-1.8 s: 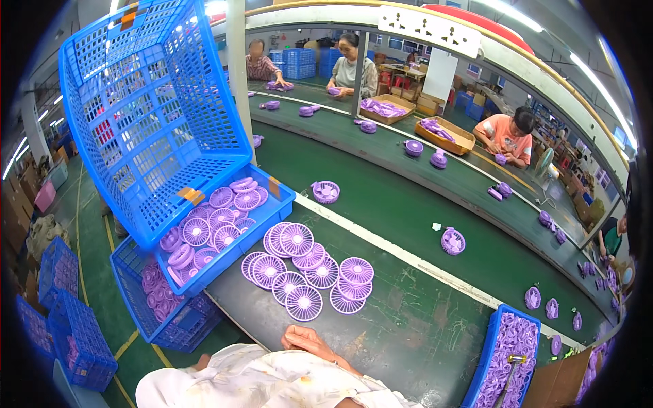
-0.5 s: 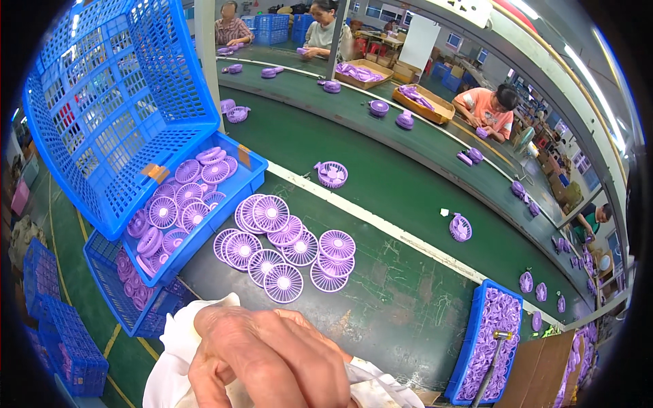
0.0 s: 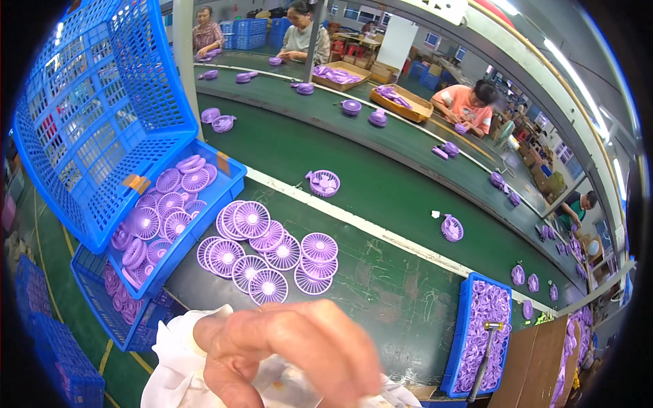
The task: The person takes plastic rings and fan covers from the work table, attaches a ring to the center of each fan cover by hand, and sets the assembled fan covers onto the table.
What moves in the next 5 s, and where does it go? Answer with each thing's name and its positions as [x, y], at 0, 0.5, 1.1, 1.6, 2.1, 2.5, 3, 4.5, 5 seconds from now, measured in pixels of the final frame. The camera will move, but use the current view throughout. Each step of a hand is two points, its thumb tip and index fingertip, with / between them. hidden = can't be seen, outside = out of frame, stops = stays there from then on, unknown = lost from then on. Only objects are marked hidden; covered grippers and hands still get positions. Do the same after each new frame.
handful of small purple rings: hidden hidden hidden hidden hidden hidden hidden [512, 301] [425, 313]
left hand: outside/[339, 394] outside/[441, 387] outside [230, 303]/[234, 294] [255, 290]/[261, 276] [336, 266]/[334, 235] [343, 281]/[345, 250] unknown
right hand: [261, 325]/[262, 334] [259, 326]/[265, 334] [256, 333]/[259, 340] [283, 326]/[287, 324] [289, 319]/[293, 322] [413, 329]/[414, 331] [497, 299]/[514, 298] [511, 296]/[519, 296] [418, 314]/[425, 313]

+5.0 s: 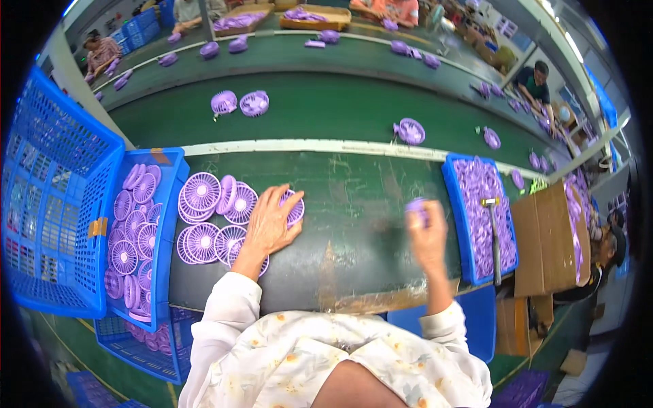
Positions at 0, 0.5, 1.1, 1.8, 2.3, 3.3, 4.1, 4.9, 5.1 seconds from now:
purple round fan cover: [290, 205] [290, 205] [296, 209] [303, 246] [306, 248] [315, 265] [333, 261] [431, 186] [431, 186]
handful of small purple rings: [416, 211] [309, 248] [323, 233] stops
small purple plastic ring: hidden hidden [344, 267] [334, 256] [326, 256] [314, 264] [332, 262] hidden hidden
left hand: [298, 222]/[300, 193] [300, 217]/[296, 190] [304, 222]/[292, 185] [293, 244]/[296, 240] [292, 247]/[299, 245] [302, 257]/[312, 260] [329, 263]/[329, 251] [291, 226]/[276, 188] [287, 226]/[277, 181]
right hand: [409, 215]/[416, 211] [315, 277]/[317, 253] [344, 278]/[347, 270] [338, 261]/[335, 248] [327, 264]/[327, 247] [316, 275]/[313, 263] [335, 264]/[333, 253] [339, 279]/[341, 274] [345, 274]/[347, 270]

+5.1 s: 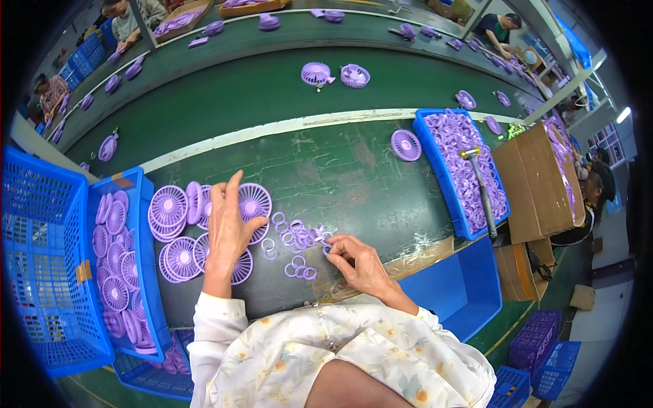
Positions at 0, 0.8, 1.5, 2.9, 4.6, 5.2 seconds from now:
purple round fan cover: [251, 203] [292, 234] [294, 235] [314, 249] [333, 242] [332, 254]
small purple plastic ring: [328, 248] [322, 243] [319, 237] [315, 250] hidden hidden
left hand: [261, 219]/[239, 175] [280, 232]/[285, 227] [277, 230]/[287, 229] [307, 245]/[309, 237] [328, 248]/[326, 234] [327, 267]/[326, 253]
right hand: [333, 255]/[334, 251] [330, 243]/[318, 232] [320, 248]/[317, 230] [316, 262]/[315, 243] [330, 239]/[326, 233] [335, 266]/[333, 247]

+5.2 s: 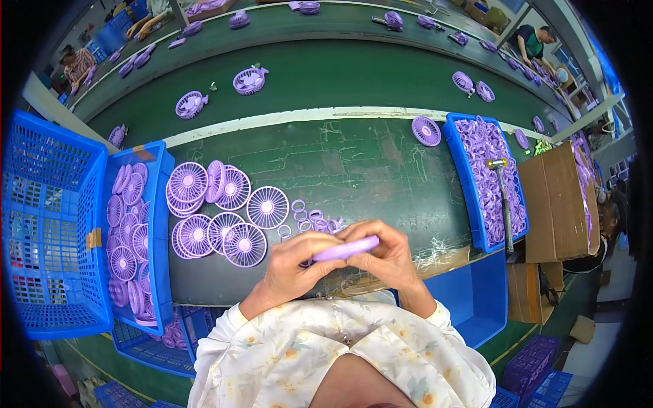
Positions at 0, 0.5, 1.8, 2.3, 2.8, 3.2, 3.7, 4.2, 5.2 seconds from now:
purple round fan cover: [346, 248] [338, 261] [335, 239] [337, 242] [329, 233] [328, 234] [328, 249] [335, 245] [394, 137]
small purple plastic ring: hidden [338, 261] hidden hidden [331, 235] [329, 235] hidden hidden hidden
left hand: [340, 261]/[340, 247] [328, 287]/[336, 292] [324, 239]/[325, 223] [330, 244]/[331, 227] [328, 242]/[323, 217] [318, 233]/[322, 218] [318, 240]/[327, 230] [336, 248]/[334, 235] [282, 228]/[270, 186]
right hand: [347, 260]/[348, 241] [342, 279]/[347, 260] [332, 240]/[338, 216] [333, 240]/[339, 237] [338, 230]/[345, 214] [332, 245]/[330, 227] [332, 264]/[325, 254] [341, 243]/[337, 232] [348, 244]/[349, 233]

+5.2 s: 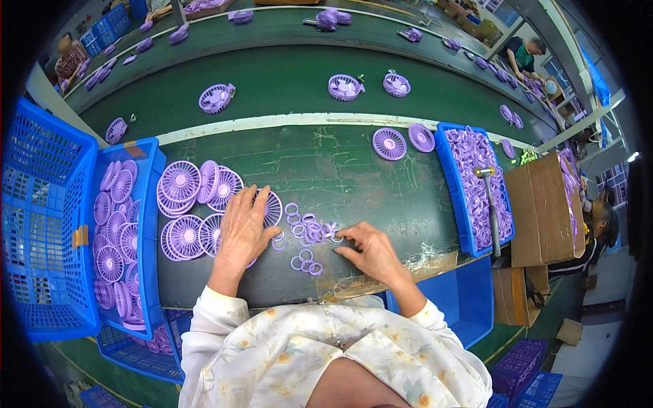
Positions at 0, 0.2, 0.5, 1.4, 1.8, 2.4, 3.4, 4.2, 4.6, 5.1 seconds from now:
purple round fan cover: [263, 209] [262, 212] [261, 219] [304, 232] [305, 242] [321, 260] [322, 258] [325, 251] stops
small purple plastic ring: [337, 237] [342, 241] [346, 245] [308, 234] [306, 241] [322, 259] hidden hidden hidden hidden
left hand: [276, 232]/[265, 188] [275, 233]/[265, 185] [273, 227]/[260, 205] [291, 226]/[296, 221] [296, 229]/[303, 230] [321, 256]/[324, 241] [329, 252]/[329, 235] [328, 248]/[326, 233] stops
right hand: [342, 249]/[343, 238] [344, 250]/[347, 243] [350, 243]/[350, 239] [317, 245]/[317, 228] [312, 252]/[308, 237] [322, 267]/[330, 244] [330, 252]/[330, 230] stops

